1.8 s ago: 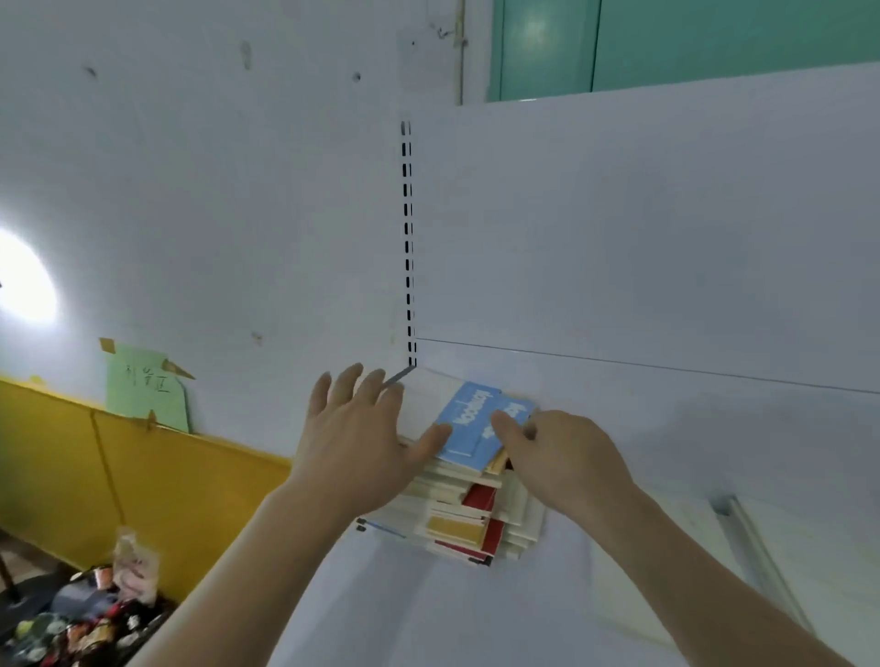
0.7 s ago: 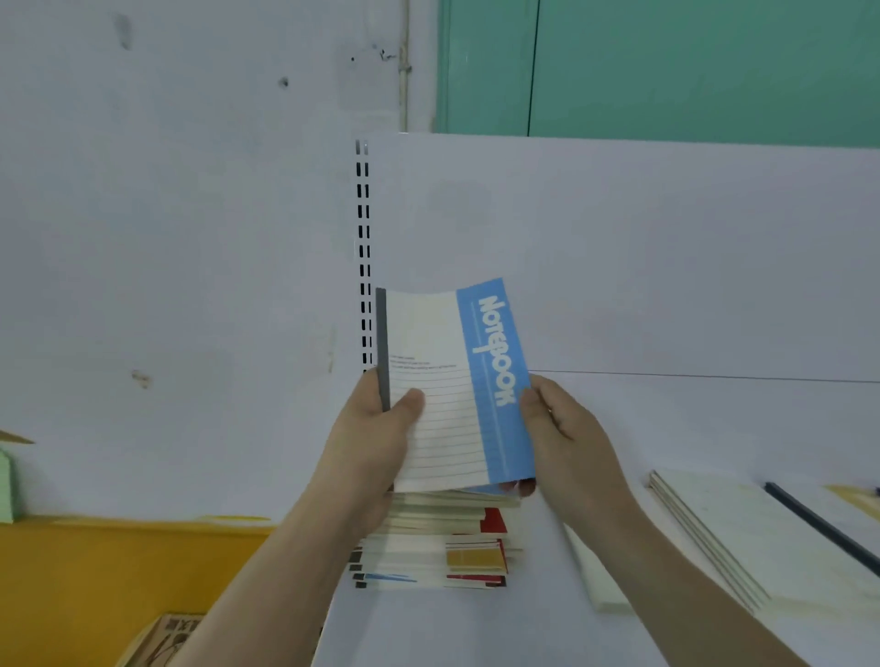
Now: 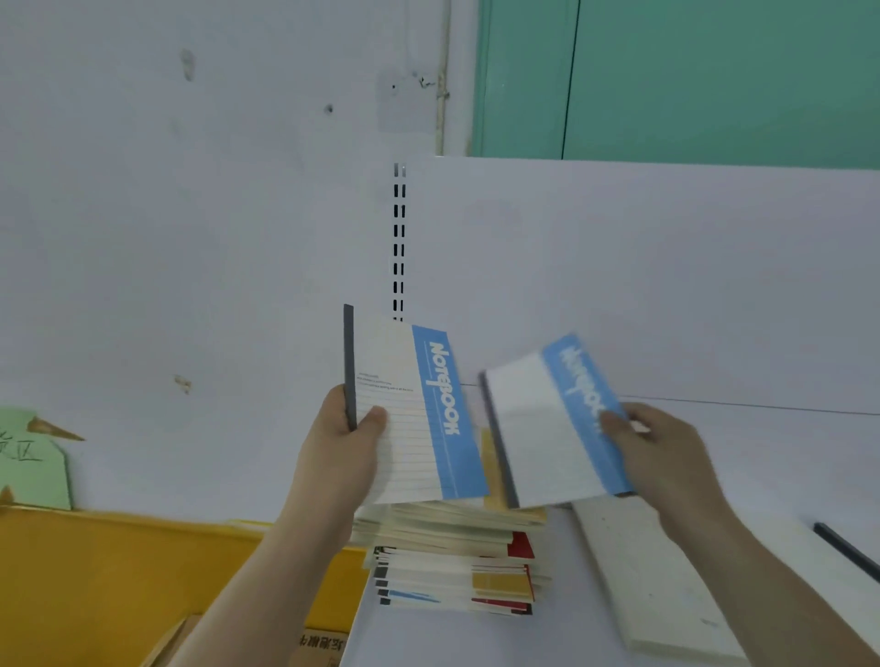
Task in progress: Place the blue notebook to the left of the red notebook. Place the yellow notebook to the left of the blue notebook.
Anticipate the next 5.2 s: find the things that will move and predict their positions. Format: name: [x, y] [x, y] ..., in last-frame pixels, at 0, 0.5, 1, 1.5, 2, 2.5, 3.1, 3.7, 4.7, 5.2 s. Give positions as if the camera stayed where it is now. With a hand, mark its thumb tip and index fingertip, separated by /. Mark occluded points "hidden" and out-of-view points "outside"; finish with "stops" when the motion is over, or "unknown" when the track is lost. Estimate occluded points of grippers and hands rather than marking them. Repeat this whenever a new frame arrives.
blue and white notebook: [410, 410] [444, 379] hidden hidden hidden hidden hidden hidden hidden hidden
blue and white notebook: [557, 424] [525, 414] [660, 470] outside outside outside outside outside outside outside
left hand: [379, 400]/[383, 383] [445, 397]/[458, 388] [616, 472]/[633, 454] outside outside outside outside outside outside outside/[630, 623]
right hand: [603, 410]/[601, 417] [584, 418]/[577, 421] [723, 517]/[735, 498] outside outside outside outside outside outside outside/[721, 612]

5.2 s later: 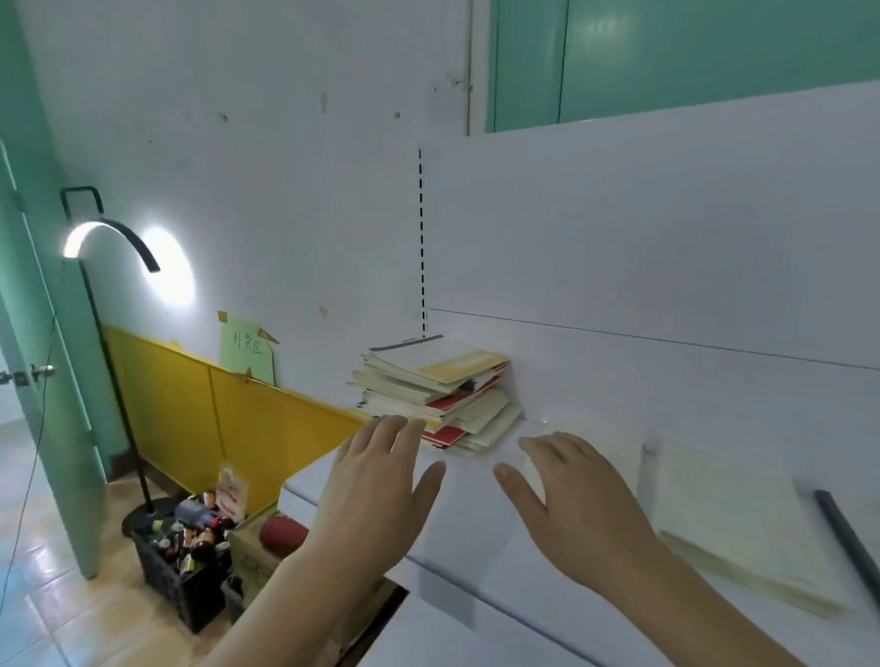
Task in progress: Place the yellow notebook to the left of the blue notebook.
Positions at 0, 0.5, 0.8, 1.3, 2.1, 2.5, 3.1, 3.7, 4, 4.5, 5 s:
yellow and white notebook: [436, 359] [436, 359] [404, 335] [388, 287] [339, 285] [338, 278] hidden hidden hidden hidden hidden
yellow and white notebook: hidden hidden hidden [415, 362] [467, 368] [467, 314] [468, 328] [739, 465] outside outside outside
left hand: [444, 455]/[425, 411] [443, 375]/[420, 347] [428, 374]/[432, 373] [410, 308]/[425, 317] [360, 307]/[369, 289] [370, 304]/[377, 283] [408, 322]/[419, 311] [640, 441]/[657, 408] outside/[865, 486] outside outside
right hand: [504, 464]/[515, 441] [458, 350]/[478, 384] [459, 360]/[485, 379] [463, 308]/[468, 313] [475, 361]/[484, 376] [485, 312]/[486, 324] [477, 346]/[476, 336] [780, 547]/[868, 488] outside outside outside

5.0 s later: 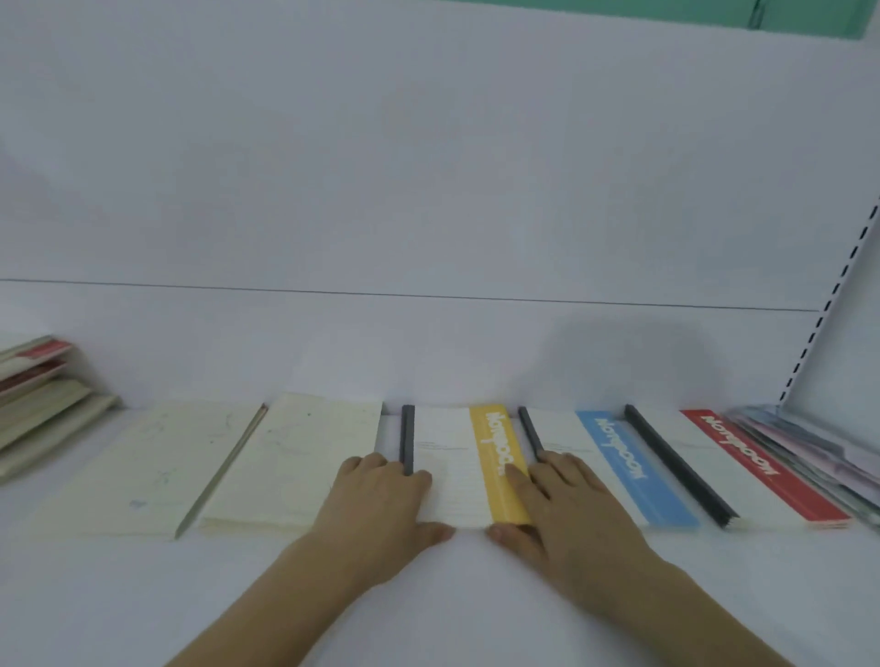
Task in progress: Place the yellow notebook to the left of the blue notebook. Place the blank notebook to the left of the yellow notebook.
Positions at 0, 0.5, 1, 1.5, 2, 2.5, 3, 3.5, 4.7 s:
left hand: [452, 519]/[414, 494] [437, 520]/[421, 468] [444, 504]/[419, 442] [201, 516]/[187, 488] outside outside outside outside outside
right hand: [494, 510]/[524, 489] [501, 518]/[504, 477] [498, 493]/[501, 448] [262, 530]/[308, 455] outside outside outside outside outside

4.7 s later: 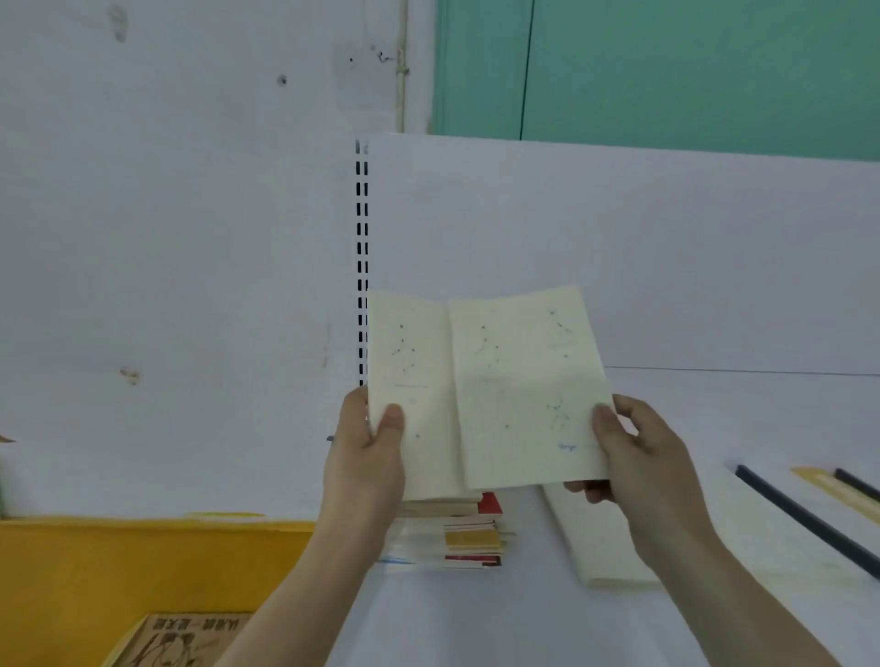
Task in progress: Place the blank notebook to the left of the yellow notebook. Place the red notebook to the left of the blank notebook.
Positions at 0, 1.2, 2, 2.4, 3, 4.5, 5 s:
cream blank notebook: [531, 391] [643, 476] [613, 516] [618, 518] [623, 524] stops
red and white notebook: hidden [414, 431] [414, 431] [414, 431] [425, 433] [332, 365] [354, 305]
red and white notebook: hidden hidden hidden hidden hidden [430, 437] [417, 356]
left hand: [384, 397]/[390, 382] [625, 477]/[599, 455] [588, 503]/[549, 488] [600, 510]/[572, 506] [462, 442]/[435, 436] [299, 373]/[301, 349] [394, 368]/[400, 353]
right hand: [602, 408]/[588, 404] [711, 497]/[707, 449] [687, 580]/[650, 505] [677, 562]/[653, 499] [522, 451]/[507, 417] [461, 422]/[471, 431] [410, 428]/[411, 394]

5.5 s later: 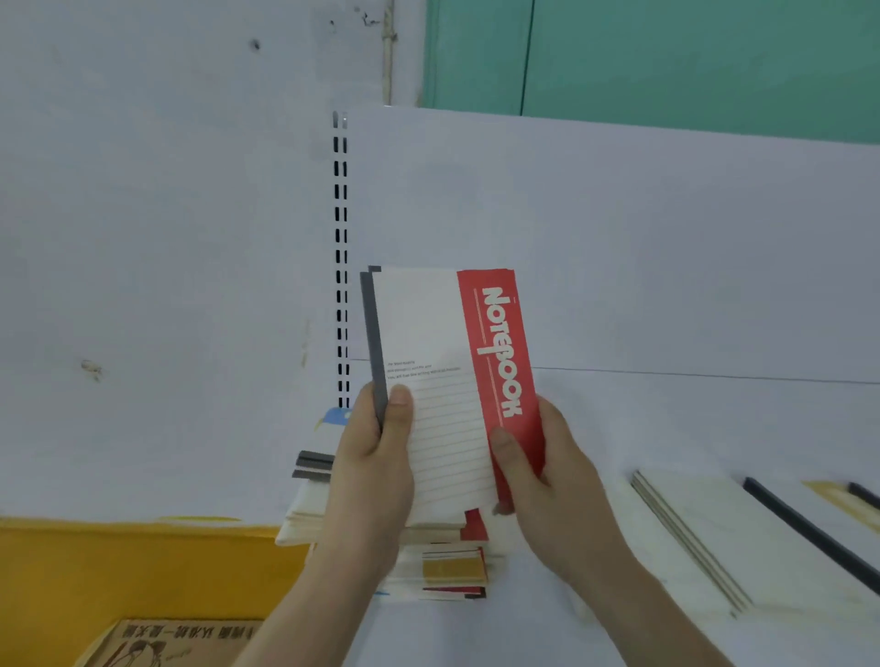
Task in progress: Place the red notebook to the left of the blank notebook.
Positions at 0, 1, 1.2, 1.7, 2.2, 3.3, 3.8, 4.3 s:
red and white notebook: [457, 391] outside outside outside outside outside stops
left hand: [397, 381]/[422, 381] outside outside outside outside outside outside outside
right hand: [498, 425]/[507, 393] outside outside outside outside outside outside outside

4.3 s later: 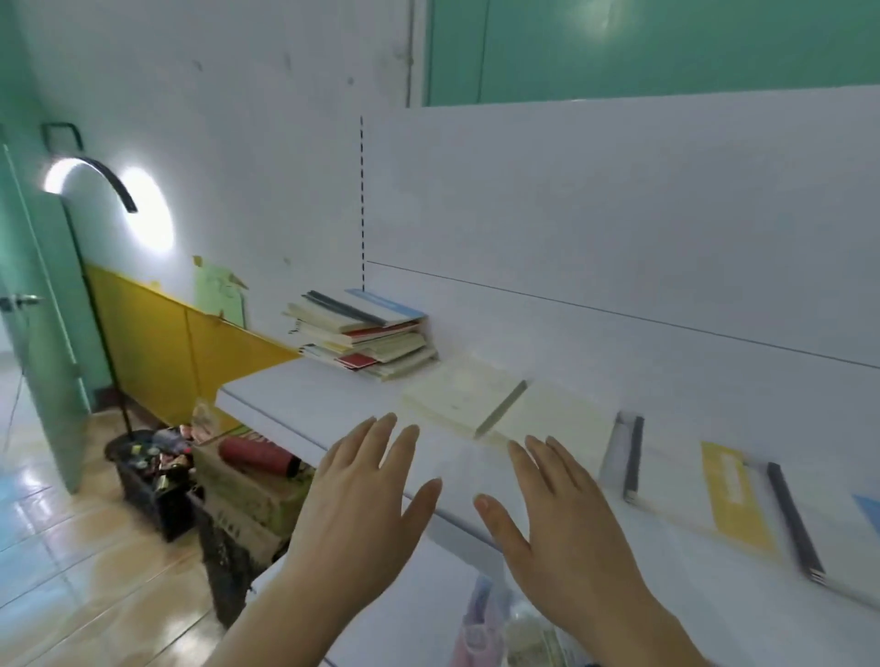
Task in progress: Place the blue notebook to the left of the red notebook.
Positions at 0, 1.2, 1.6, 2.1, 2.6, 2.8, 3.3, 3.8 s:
blue and white notebook: [364, 305] [365, 307] [377, 256] [352, 266] [333, 266] [346, 268] [344, 235] hidden
blue and white notebook: hidden hidden [332, 287] [332, 287] [333, 254] [297, 224] [299, 236] [385, 281]
left hand: [441, 475]/[416, 420] [326, 304]/[333, 318] [327, 271]/[343, 267] [303, 250]/[306, 240] [290, 252]/[292, 240] [306, 251]/[308, 238] [323, 251]/[327, 249] [414, 325]/[425, 302]
right hand: [495, 495]/[512, 426] [351, 307]/[365, 321] [355, 267]/[365, 284] [373, 296]/[381, 288] [385, 254]/[401, 279] [344, 254]/[353, 269] [350, 272]/[383, 259] [447, 342]/[448, 310]

